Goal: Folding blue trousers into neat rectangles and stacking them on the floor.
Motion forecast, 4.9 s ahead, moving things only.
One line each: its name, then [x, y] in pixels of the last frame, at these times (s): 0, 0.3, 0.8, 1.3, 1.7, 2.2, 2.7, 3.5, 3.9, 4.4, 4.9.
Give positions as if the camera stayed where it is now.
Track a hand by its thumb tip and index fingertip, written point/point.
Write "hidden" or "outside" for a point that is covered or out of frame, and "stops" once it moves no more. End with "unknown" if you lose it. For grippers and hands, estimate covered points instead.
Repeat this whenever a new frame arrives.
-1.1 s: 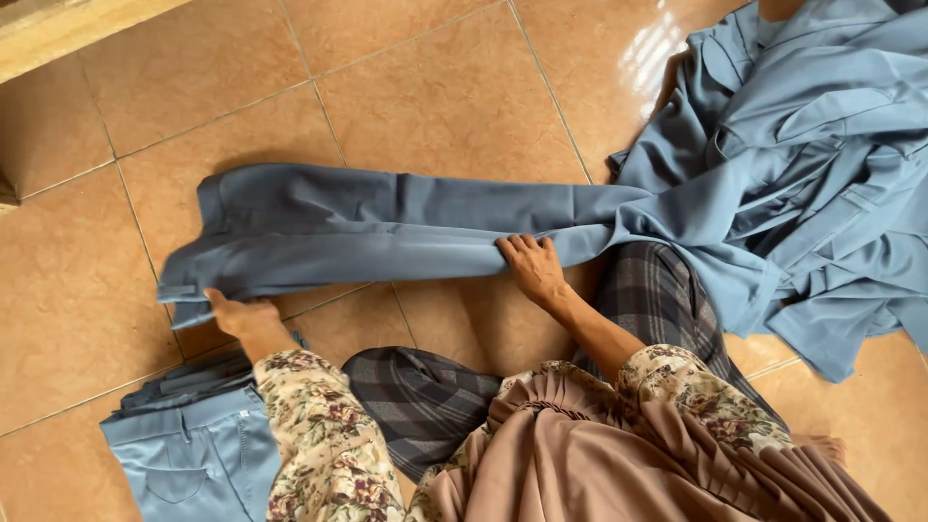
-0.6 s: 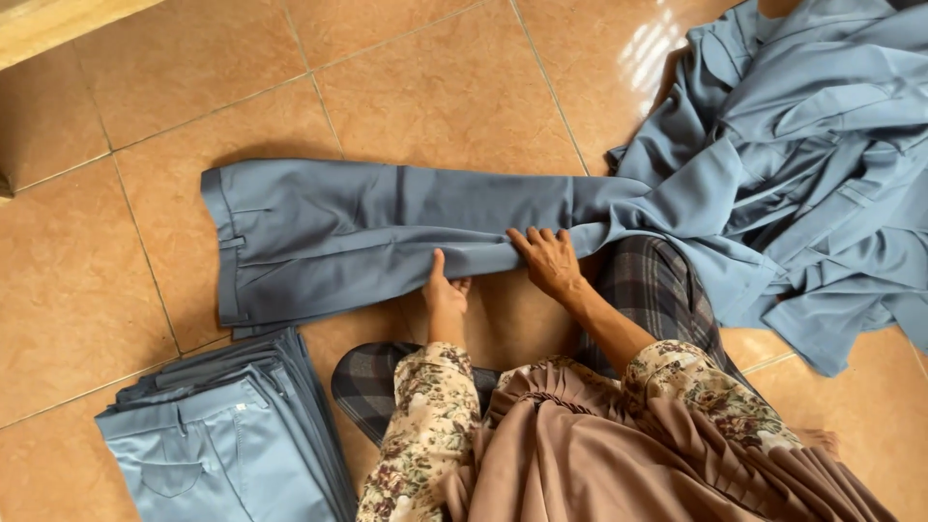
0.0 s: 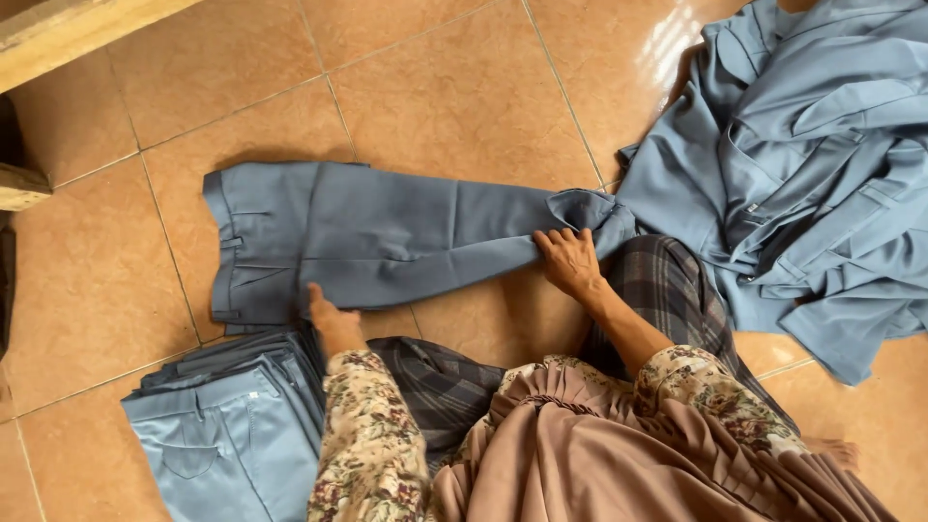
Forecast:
blue trousers: [406, 239] [396, 240] [336, 201] [371, 224] [371, 236] [379, 232] [368, 234] [463, 249] [400, 256] [409, 258] [415, 257]
left hand: [302, 279]/[320, 304] [376, 275]/[390, 284] [220, 207]/[240, 226] [317, 297]/[297, 320] [339, 298]/[330, 319] [337, 308]/[343, 319] [336, 312]/[317, 333] [578, 267]/[569, 254] [451, 265]/[475, 258] [434, 302]/[411, 285] [446, 306]/[434, 280]
right hand: [548, 251]/[539, 236] [558, 235]/[544, 224] [556, 174]/[546, 166] [581, 234]/[571, 225] [518, 225]/[534, 221] [546, 198]/[555, 190] [528, 211]/[544, 192] [699, 236]/[686, 207] [488, 277]/[486, 217] [553, 265]/[556, 234] [592, 261]/[595, 241]

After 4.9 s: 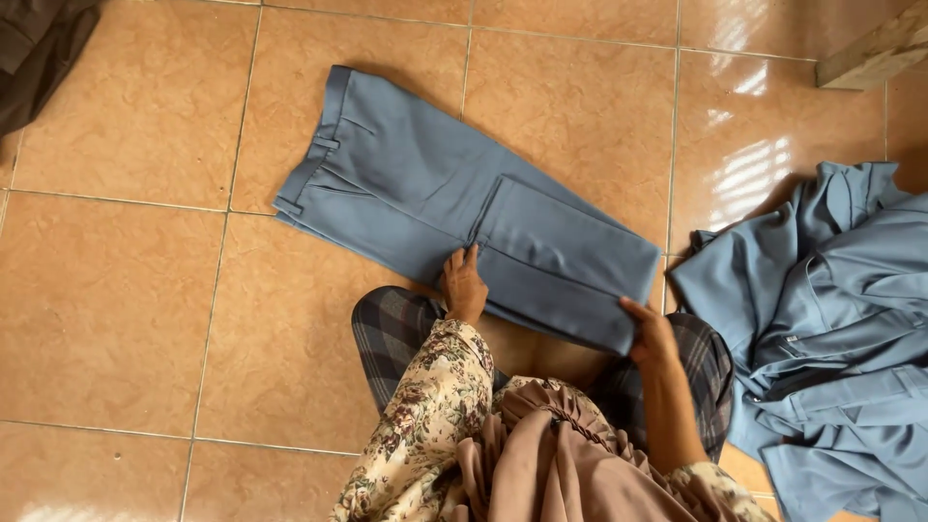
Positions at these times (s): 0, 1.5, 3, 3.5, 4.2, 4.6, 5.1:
blue trousers: [471, 218] [537, 237] [509, 221] [514, 234] [467, 227] [234, 294] [288, 319]
left hand: [473, 275]/[476, 246] [457, 261]/[425, 248] [518, 311]/[508, 332] [504, 300]/[493, 297] [426, 297]/[421, 278] [260, 383]/[226, 370] [322, 394]/[285, 412]
right hand: [626, 301]/[634, 288] [520, 301]/[543, 265] [541, 300]/[548, 290] [574, 242]/[580, 253] [540, 140]/[545, 133] [275, 185]/[309, 173] [348, 264]/[375, 249]

